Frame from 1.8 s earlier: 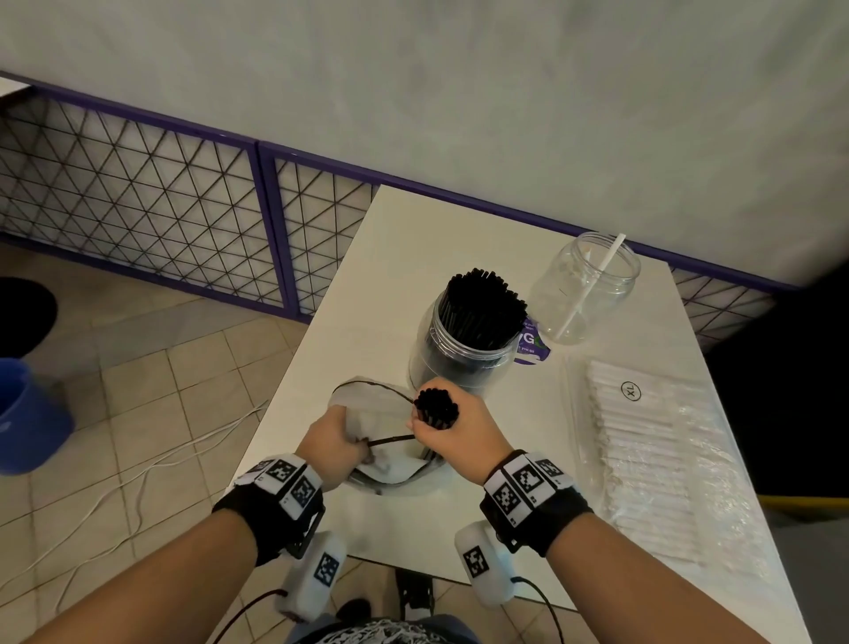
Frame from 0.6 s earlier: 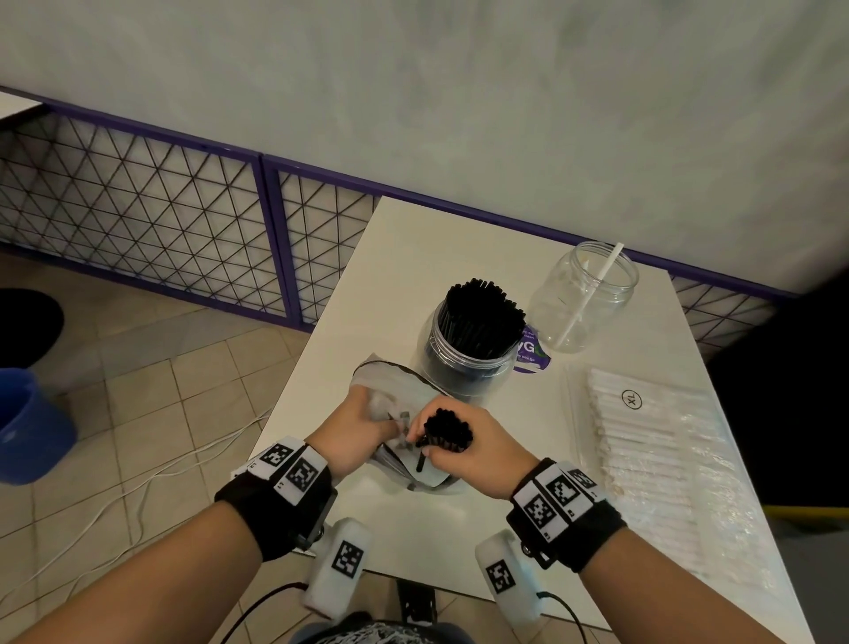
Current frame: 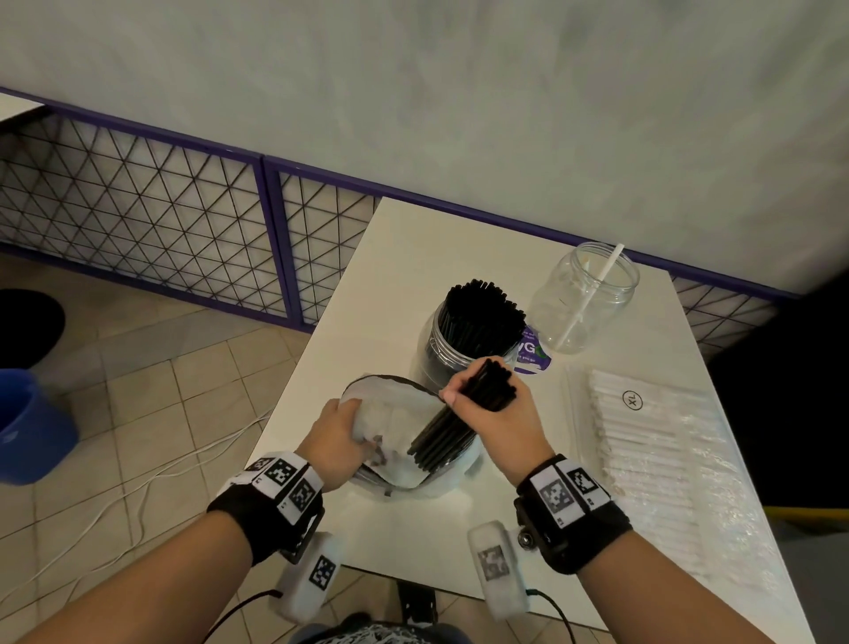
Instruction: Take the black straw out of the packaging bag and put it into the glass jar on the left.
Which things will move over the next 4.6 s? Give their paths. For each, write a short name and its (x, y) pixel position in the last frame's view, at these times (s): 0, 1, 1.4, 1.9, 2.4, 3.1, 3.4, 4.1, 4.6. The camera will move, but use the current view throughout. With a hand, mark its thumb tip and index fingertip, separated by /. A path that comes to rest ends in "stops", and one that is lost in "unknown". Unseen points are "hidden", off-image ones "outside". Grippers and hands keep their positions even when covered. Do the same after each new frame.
bundle of black straws: (462, 414) (503, 360) (548, 271) (518, 288) (500, 294) (486, 318) hidden hidden hidden
clear bag with black zipper: (401, 433) (403, 448) (420, 451) stops
glass jar of black straws: (462, 352) (462, 352) (462, 352) (462, 352) (462, 352) (462, 352) (462, 352) (481, 364) (486, 359)
left hand: (377, 447)/(373, 418) (377, 434)/(385, 422) (438, 385)/(452, 340) (440, 383)/(461, 339) (442, 385)/(460, 339) (439, 389)/(458, 337) (437, 394)/(455, 338) (499, 349)/(480, 295) (499, 345)/(475, 282)
right hand: (449, 398)/(462, 385) (461, 366)/(467, 360) (503, 279)/(508, 275) (481, 297)/(484, 294) (462, 309)/(471, 299) (471, 282)/(468, 279) (473, 306)/(471, 303) (474, 354)/(509, 275) (467, 346)/(509, 266)

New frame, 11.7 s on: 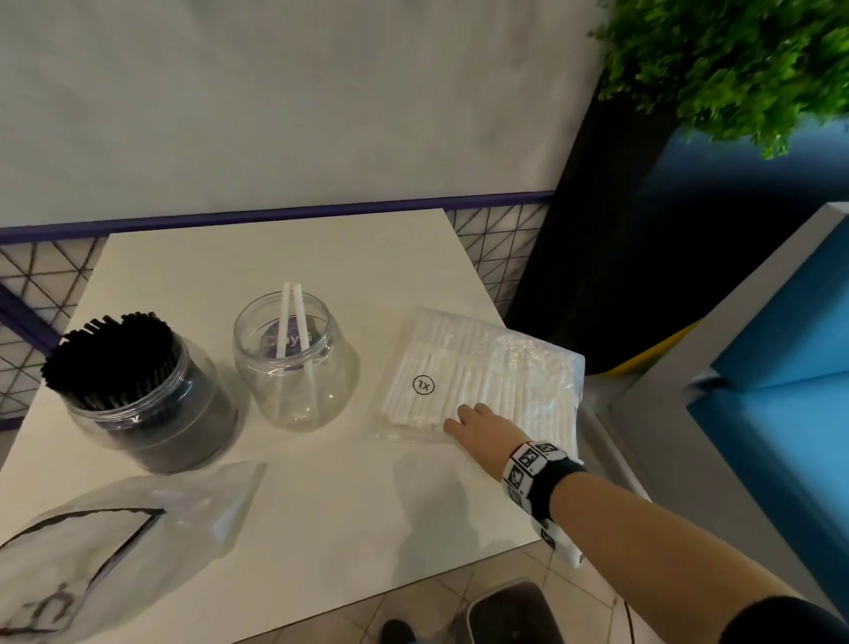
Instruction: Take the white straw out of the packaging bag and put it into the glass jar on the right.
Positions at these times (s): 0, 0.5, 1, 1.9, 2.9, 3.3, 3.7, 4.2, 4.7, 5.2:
clear bag of white straws: hidden hidden hidden (404, 380) (377, 371) (373, 367) (385, 344) (393, 356) (381, 338) (377, 356)

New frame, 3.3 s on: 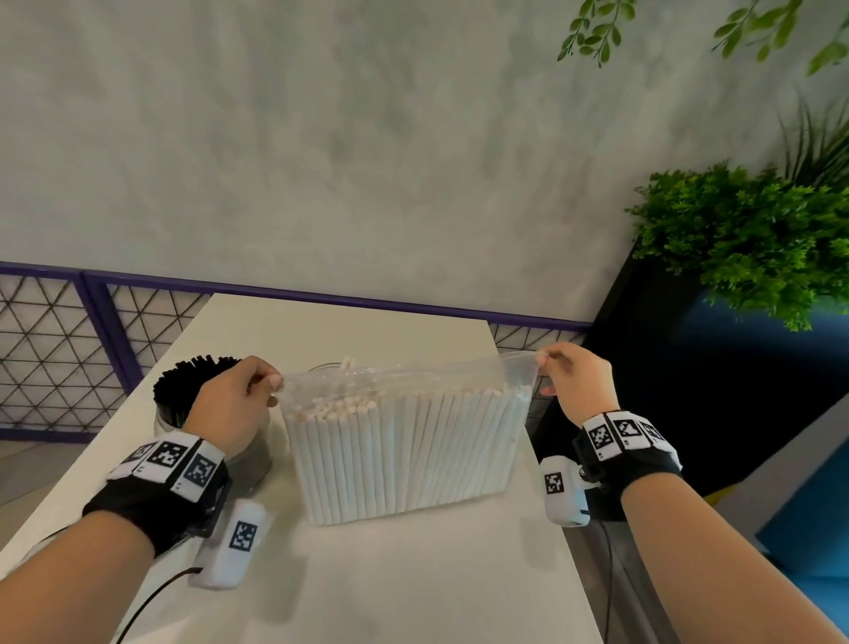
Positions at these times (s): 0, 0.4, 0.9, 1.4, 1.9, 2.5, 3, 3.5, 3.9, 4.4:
clear bag of white straws: (405, 441) (422, 419) (427, 431) (418, 416) (411, 432) (411, 444) (412, 444) (408, 459) (411, 462) (407, 470)
left hand: (271, 374)/(276, 386) (401, 365)/(385, 314) (380, 355)/(401, 366) (332, 358)/(355, 368) (327, 397)/(346, 406) (323, 408)/(344, 418) (326, 408)/(346, 422) (330, 478)/(341, 447) (341, 474)/(343, 474) (335, 486)/(338, 485)
right hand: (546, 358)/(538, 356) (483, 297)/(481, 289) (448, 310)/(444, 291) (530, 337)/(518, 339) (514, 350)/(506, 351) (490, 368)/(529, 336) (480, 396)/(490, 388) (469, 441)/(487, 431) (467, 436)/(494, 433) (496, 438)/(513, 412)

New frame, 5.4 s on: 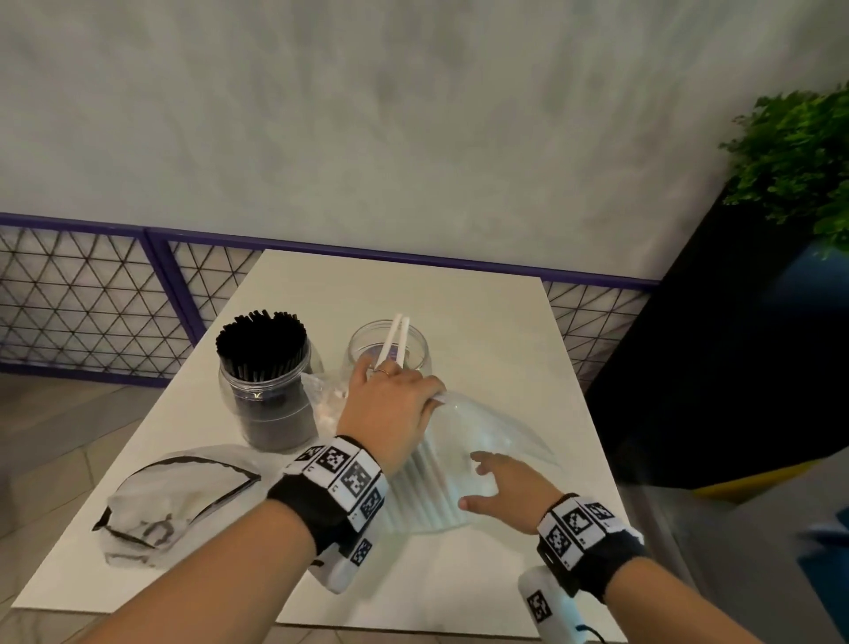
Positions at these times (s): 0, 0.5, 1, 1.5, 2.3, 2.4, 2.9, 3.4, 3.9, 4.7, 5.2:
clear bag of white straws: (438, 465) (455, 465) (432, 464) (430, 461) (409, 456) (409, 454) (413, 454) (417, 445) (416, 446) (420, 451) (418, 453)
left hand: (439, 395)/(440, 394) (466, 401)/(461, 384) (418, 458)/(415, 379) (405, 474)/(410, 403) (361, 432)/(366, 408) (351, 436)/(354, 424) (370, 442)/(372, 418) (373, 432)/(381, 391) (363, 432)/(383, 385) (388, 407)/(411, 398) (367, 417)/(377, 419)
right hand: (458, 500)/(469, 454) (480, 433)/(476, 398) (497, 424)/(484, 424) (459, 445)/(480, 467) (421, 457)/(457, 373) (421, 455)/(456, 373) (420, 450)/(450, 382) (402, 470)/(449, 373) (404, 475)/(442, 377) (417, 493)/(440, 380) (422, 472)/(445, 398)

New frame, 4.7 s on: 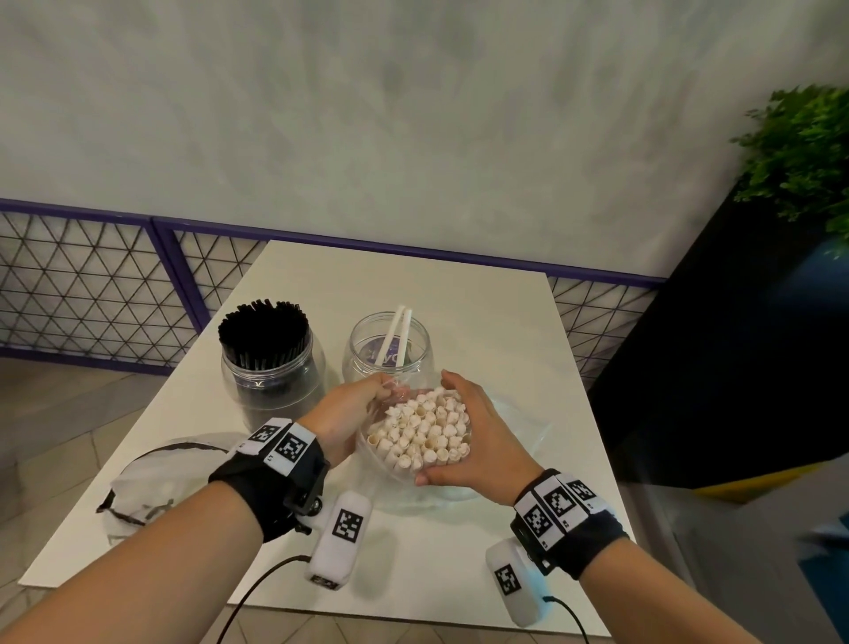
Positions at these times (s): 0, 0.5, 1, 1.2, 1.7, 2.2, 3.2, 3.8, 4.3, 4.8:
clear bag of white straws: (418, 442) (417, 444) (418, 440) (418, 440) (420, 440) (386, 408) (227, 442) (246, 439) (228, 449) (212, 454)
left hand: (388, 398)/(411, 390) (367, 408)/(377, 410) (398, 456)/(382, 390) (391, 463)/(385, 396) (384, 473)/(385, 420) (340, 417)/(344, 394) (176, 456)/(183, 441) (247, 437)/(257, 365) (241, 415)/(267, 384) (238, 392)/(263, 381)
right hand: (414, 483)/(439, 372) (419, 464)/(444, 391) (426, 453)/(466, 369) (429, 459)/(462, 385) (419, 489)/(450, 419) (378, 468)/(409, 393) (239, 481)/(279, 433) (257, 479)/(300, 432) (238, 436)/(268, 408) (267, 391)/(268, 400)

